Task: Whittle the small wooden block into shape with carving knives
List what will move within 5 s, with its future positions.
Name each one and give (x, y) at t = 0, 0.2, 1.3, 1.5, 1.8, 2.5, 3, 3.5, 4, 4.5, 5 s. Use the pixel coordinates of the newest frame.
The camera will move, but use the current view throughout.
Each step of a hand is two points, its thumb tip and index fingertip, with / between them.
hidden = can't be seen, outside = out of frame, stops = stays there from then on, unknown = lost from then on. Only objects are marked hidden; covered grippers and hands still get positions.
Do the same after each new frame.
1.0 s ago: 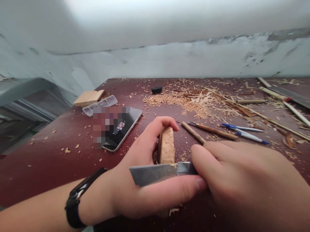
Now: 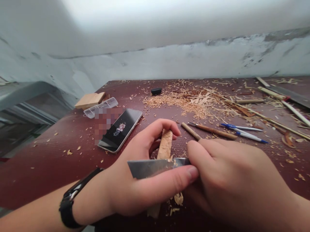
small carved wooden block: (163, 157) (159, 163) (165, 156) (160, 163) (162, 152) (163, 153) (164, 154) (165, 155) (164, 158) (163, 161) (166, 151)
yellow and black utility knife: (186, 164) (190, 154) (187, 164) (191, 155) (185, 166) (182, 166) (182, 167) (182, 166) (182, 172) (181, 171) (185, 161)
left hand: (191, 175)/(180, 136) (191, 173)/(177, 134) (192, 182)/(187, 139) (189, 174)/(177, 139) (190, 193)/(183, 132) (197, 192)/(193, 130) (197, 201)/(190, 129) (198, 186)/(196, 140) (189, 200)/(194, 131) (187, 192)/(200, 133) (194, 178)/(193, 130)
right hand: (186, 161)/(197, 173) (185, 162)/(199, 172) (202, 164)/(201, 177) (194, 162)/(201, 174) (198, 168)/(195, 176) (191, 164)/(189, 170) (192, 163)/(192, 175) (190, 160)/(193, 173) (191, 171)/(189, 178) (191, 164)/(187, 171) (188, 163)/(192, 169)

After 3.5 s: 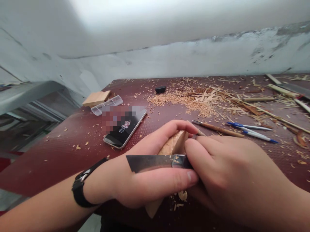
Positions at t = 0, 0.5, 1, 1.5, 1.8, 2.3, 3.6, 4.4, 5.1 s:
small carved wooden block: (170, 150) (168, 153) (167, 157) (171, 146) (167, 143) (173, 152) (168, 155) (165, 145) (170, 163)
yellow and black utility knife: (186, 162) (186, 168) (185, 167) (189, 157) (190, 157) (191, 161) hidden (194, 164) (189, 174)
left hand: (203, 181)/(201, 137) (193, 195)/(199, 127) (191, 187)/(205, 129) (198, 173)/(198, 127) (192, 180)/(187, 119) (199, 178)/(188, 121) (199, 194)/(186, 131) (188, 161)/(173, 132) (200, 192)/(186, 151)
right hand: (194, 156)/(197, 169) (195, 167)/(193, 175) (195, 160)/(191, 167) (192, 159)/(196, 165) (196, 159)/(197, 169) (200, 162)/(207, 174) unknown

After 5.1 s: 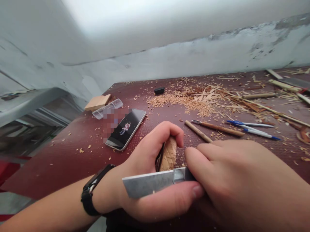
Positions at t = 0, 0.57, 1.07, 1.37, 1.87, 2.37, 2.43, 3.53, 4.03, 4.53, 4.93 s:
small carved wooden block: (168, 164) (166, 161) (163, 156) (161, 163) (163, 155) (165, 156) (165, 156) (166, 154) (169, 156) (164, 165) (168, 159)
yellow and black utility knife: (187, 174) (190, 170) (195, 167) (198, 157) (184, 163) (187, 162) (187, 162) (188, 166) (190, 164) (191, 153) (192, 172)
left hand: (197, 192)/(183, 152) (196, 184)/(171, 148) (207, 178)/(171, 144) (194, 172)/(164, 136) (204, 179)/(173, 117) (210, 178)/(176, 140) (211, 179)/(174, 141) (197, 186)/(170, 121) (201, 184)/(176, 141) (195, 165)/(169, 144) (199, 197)/(177, 133)
right hand: (200, 176)/(199, 182) (215, 180)/(207, 189) (217, 179)/(218, 196) (213, 168)/(208, 181) (204, 162)/(209, 178) (203, 157)/(207, 172) (204, 158)/(209, 173) (186, 179)/(197, 174) (204, 163)/(212, 177) (197, 164)/(209, 172) (199, 174)/(213, 187)

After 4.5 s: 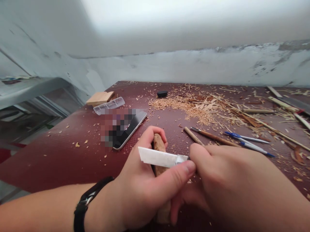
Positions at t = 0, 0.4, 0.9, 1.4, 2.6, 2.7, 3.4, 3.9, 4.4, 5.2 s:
small carved wooden block: (161, 170) (166, 164) (167, 160) (165, 165) (165, 165) (165, 153) (168, 165) (165, 165) (164, 165) (171, 152)
yellow and black utility knife: (188, 160) (187, 180) (188, 168) (193, 150) (190, 156) (189, 164) (190, 175) (194, 178) (192, 174) (189, 167)
left hand: (192, 174)/(168, 149) (193, 206)/(177, 140) (194, 185)/(172, 142) (195, 176)/(171, 147) (195, 173)/(172, 148) (197, 184)/(175, 147) (203, 199)/(173, 159) (198, 197)/(170, 147) (198, 191)/(173, 150) (196, 189)/(173, 139)
right hand: (193, 172)/(205, 181) (194, 182)/(207, 197) (205, 167)/(204, 180) (180, 160)/(202, 162) (167, 201)/(204, 178) (178, 183)/(204, 181) (204, 174)/(203, 185) (207, 172)/(212, 190) (209, 176)/(210, 194) (203, 169)/(205, 183)

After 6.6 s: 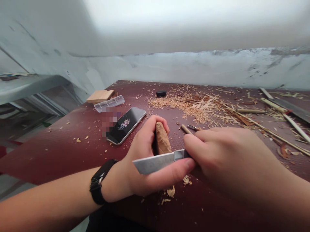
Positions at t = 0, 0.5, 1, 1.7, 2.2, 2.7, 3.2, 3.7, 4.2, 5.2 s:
small carved wooden block: (164, 148) (160, 142) (168, 145) (164, 144) (161, 140) (159, 139) (165, 144) (167, 150) (161, 143) (168, 137)
yellow and black utility knife: (186, 153) (196, 133) (187, 155) (185, 151) (184, 147) (193, 135) (186, 153) (187, 162) (184, 150) (187, 146)
left hand: (195, 168)/(168, 137) (183, 155)/(165, 128) (203, 184)/(175, 132) (190, 168)/(171, 132) (183, 163)/(165, 133) (185, 151)/(161, 125) (188, 170)/(174, 131) (203, 197)/(177, 135) (190, 166)/(166, 133) (204, 170)/(177, 125)
right hand: (204, 150)/(203, 163) (174, 153)/(206, 144) (195, 150)/(203, 161) (197, 147)/(203, 157) (202, 143)/(199, 155) (174, 145)/(200, 142) (178, 153)/(196, 154) (192, 149)/(199, 160) (200, 144)/(197, 155) (196, 138)/(200, 148)

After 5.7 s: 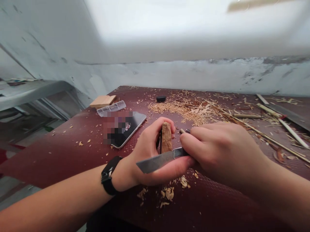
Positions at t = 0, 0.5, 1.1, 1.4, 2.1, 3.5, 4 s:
small carved wooden block: (166, 146) (162, 136) (167, 140) (168, 138) (161, 137) (154, 147) (151, 145)
yellow and black utility knife: (184, 151) (188, 143) (184, 147) (186, 147) (185, 147) hidden hidden
left hand: (194, 172)/(173, 138) (197, 164)/(169, 135) (192, 157)/(171, 137) (189, 157)/(175, 133) (184, 151)/(165, 138) (165, 118)/(167, 127) (163, 111)/(165, 126)
right hand: (195, 143)/(198, 152) (182, 143)/(199, 150) (184, 146)/(192, 149) (180, 149)/(190, 150) (177, 147)/(191, 151) unknown

